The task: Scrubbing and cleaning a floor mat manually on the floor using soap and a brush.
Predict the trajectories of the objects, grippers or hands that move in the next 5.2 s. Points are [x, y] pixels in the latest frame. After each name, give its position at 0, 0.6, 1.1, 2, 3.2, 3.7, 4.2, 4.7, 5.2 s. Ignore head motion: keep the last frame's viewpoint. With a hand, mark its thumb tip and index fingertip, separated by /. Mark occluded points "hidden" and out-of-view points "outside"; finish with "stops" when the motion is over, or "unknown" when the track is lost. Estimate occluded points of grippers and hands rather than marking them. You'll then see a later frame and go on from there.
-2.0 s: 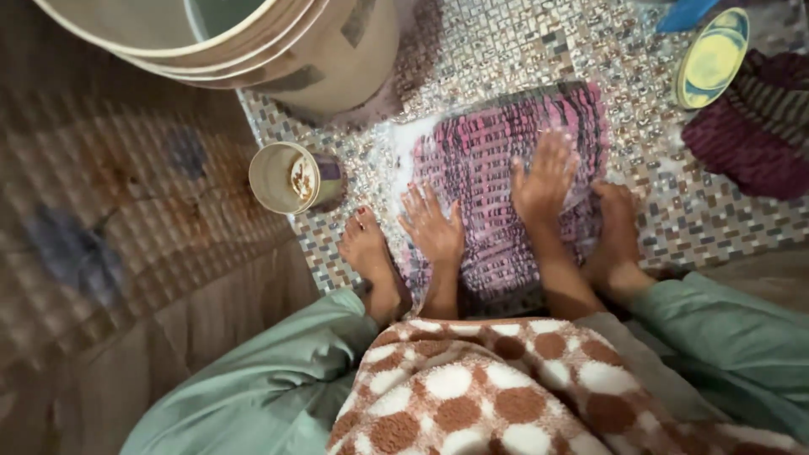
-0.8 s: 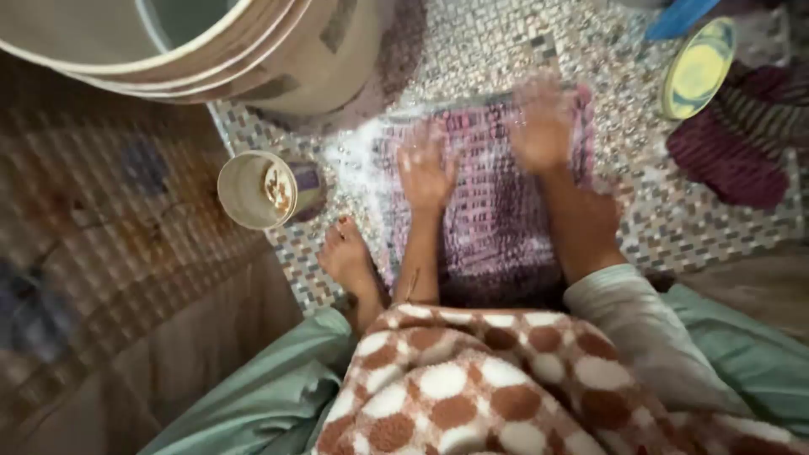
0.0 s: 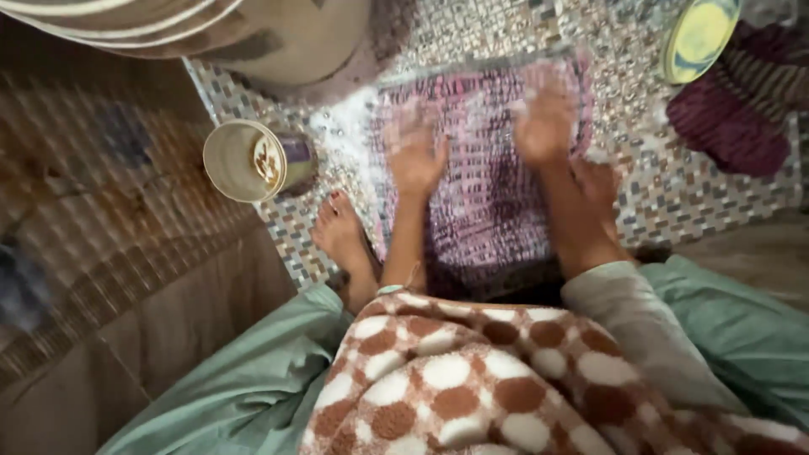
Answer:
pink and purple woven mat: [483, 171] [477, 179] [466, 178] [475, 184] [462, 139] [475, 145] [473, 125] [469, 103] [471, 112]
left hand: [444, 145]/[432, 134] [430, 129]/[400, 105] [443, 115]/[437, 85] [442, 183]/[436, 155] [414, 154]/[393, 132] [421, 179]/[401, 151] [460, 156]/[441, 113] [426, 114]/[413, 84] [447, 191]/[441, 158]
right hand: [515, 118]/[542, 88] [509, 103]/[538, 78] [480, 114]/[481, 85] [488, 167]/[505, 137] [487, 136]/[506, 101] [517, 172]/[533, 169] [471, 142]/[490, 103] [442, 123]/[455, 89] [478, 184]/[488, 157]

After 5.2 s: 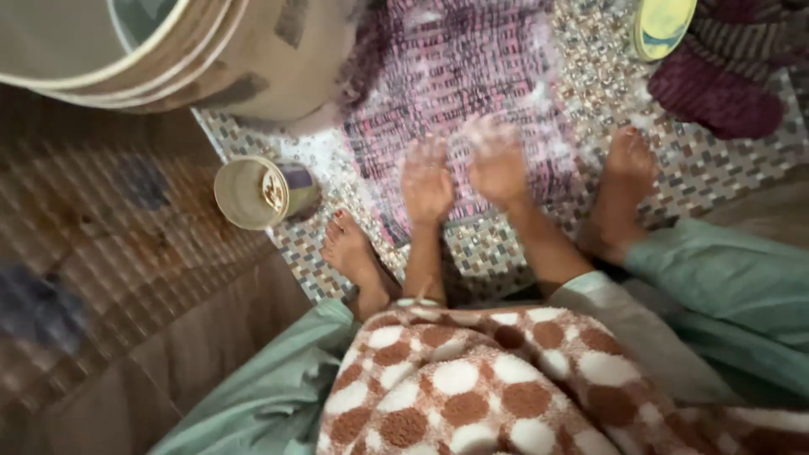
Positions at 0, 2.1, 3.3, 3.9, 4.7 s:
yellow and blue oval scrub brush: [664, 19] [664, 19] [627, 27] [610, 97] [455, 207]
left hand: [445, 171]/[435, 139] [410, 118]/[388, 94] [438, 172]/[403, 151] [439, 193]/[387, 161] [424, 218]/[389, 173]

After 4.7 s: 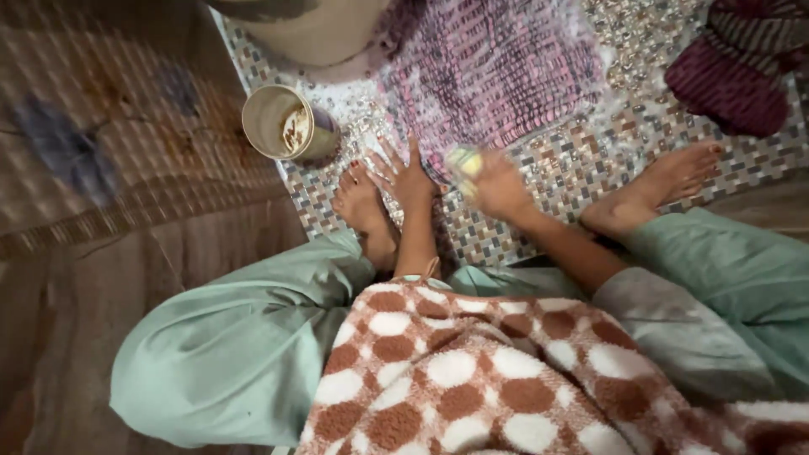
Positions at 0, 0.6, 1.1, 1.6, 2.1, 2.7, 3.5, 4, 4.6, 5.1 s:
pink and purple woven mat: [487, 61] [525, 56] [527, 62] [502, 59] [492, 56] [488, 60] [491, 52] [494, 45] [487, 28] [479, 27]
yellow and blue oval scrub brush: [469, 169] [591, 93] [588, 93] [579, 87] [551, 112] [580, 102] [486, 99] [521, 73] [452, 92] [542, 38]
left hand: [436, 187]/[408, 136] [481, 159]/[470, 142] [499, 168]/[483, 135] [434, 135]/[429, 72] [431, 137]/[422, 102] [428, 147]/[409, 110] [423, 153]/[410, 111] [429, 149]/[410, 113] [418, 140]/[407, 118] [418, 143]/[404, 119]
right hand: [486, 176]/[489, 158] [568, 116]/[580, 81] [562, 116]/[573, 86] [553, 108]/[573, 74] [527, 131]/[542, 100] [544, 116]/[562, 89] [492, 98]/[531, 93] [522, 80]/[544, 63] [465, 96]/[480, 87] [518, 61]/[551, 42]

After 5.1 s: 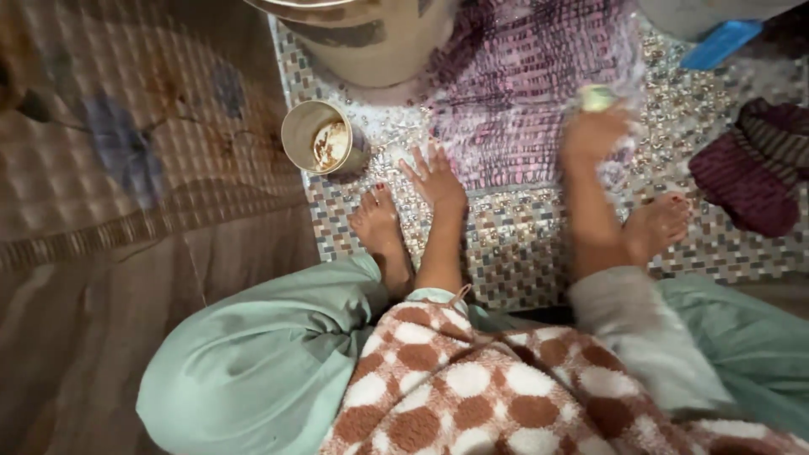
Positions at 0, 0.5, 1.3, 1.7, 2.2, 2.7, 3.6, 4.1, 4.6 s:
pink and purple woven mat: [533, 78] [536, 89] [531, 92] [532, 89] [542, 85] [535, 85] [533, 98] [531, 105] [520, 101]
yellow and blue oval scrub brush: [595, 105] [597, 152] [492, 176] [474, 163] [464, 161] [454, 164] [482, 131] [568, 52] [687, 110]
left hand: [451, 173]/[441, 147] [453, 169]/[442, 150] [485, 216]/[454, 185] [475, 178]/[438, 158] [477, 180]/[436, 159] [474, 166]/[430, 149] [474, 172]/[441, 153] [480, 111]/[466, 82] [475, 149]/[452, 122]
right hand: [562, 116]/[597, 106] [569, 165]/[584, 136] [489, 194]/[480, 170] [478, 173]/[473, 144] [480, 121]/[507, 88] [462, 151]/[461, 127] [480, 154]/[471, 130] [528, 83]/[552, 57] [641, 125]/[669, 108]

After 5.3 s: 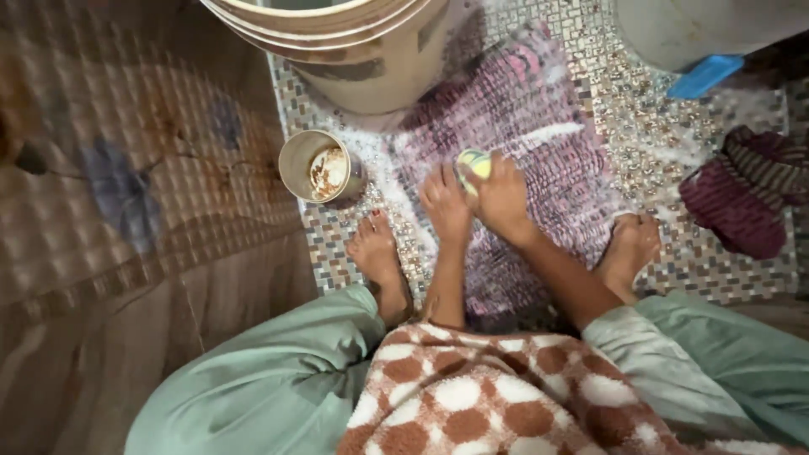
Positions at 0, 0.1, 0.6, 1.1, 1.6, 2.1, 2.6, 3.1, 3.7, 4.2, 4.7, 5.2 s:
pink and purple woven mat: [506, 171] [502, 172] [501, 162] [502, 159] [514, 155] [517, 154] [502, 162] [511, 165] [497, 199] [537, 157] outside [540, 93]
yellow and blue oval scrub brush: [477, 171] [493, 155] [528, 100] [565, 58] [530, 47] [501, 49] [584, 79] [664, 124] stops
left hand: [459, 186]/[442, 169] [447, 176]/[429, 153] [458, 187]/[431, 165] [441, 155]/[413, 132] [443, 157]/[418, 131] [450, 163]/[424, 138] [442, 159]/[403, 141] [430, 140]/[384, 140] [440, 150]/[414, 152] [467, 51]/[461, 18] outside [437, 192]/[435, 186]
right hand: [479, 181]/[486, 157] [491, 169]/[502, 142] [505, 130]/[512, 110] [525, 96]/[547, 72] [498, 80]/[510, 55] [475, 73]/[499, 47] [557, 96]/[577, 64] [519, 77]/[550, 21] [494, 124]/[503, 100] [638, 50]/[632, 17] unknown

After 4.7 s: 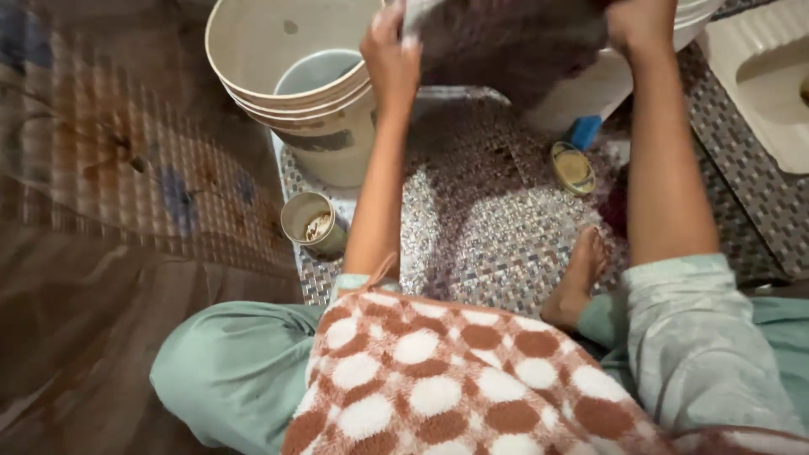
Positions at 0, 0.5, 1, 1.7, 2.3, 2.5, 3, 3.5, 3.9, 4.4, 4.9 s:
pink and purple woven mat: [508, 44] [490, 167] [489, 183] stops
left hand: [410, 34]/[404, 16] [428, 252]/[426, 249] [421, 250]/[410, 249] [419, 247]/[408, 248] [411, 255]/[403, 254] stops

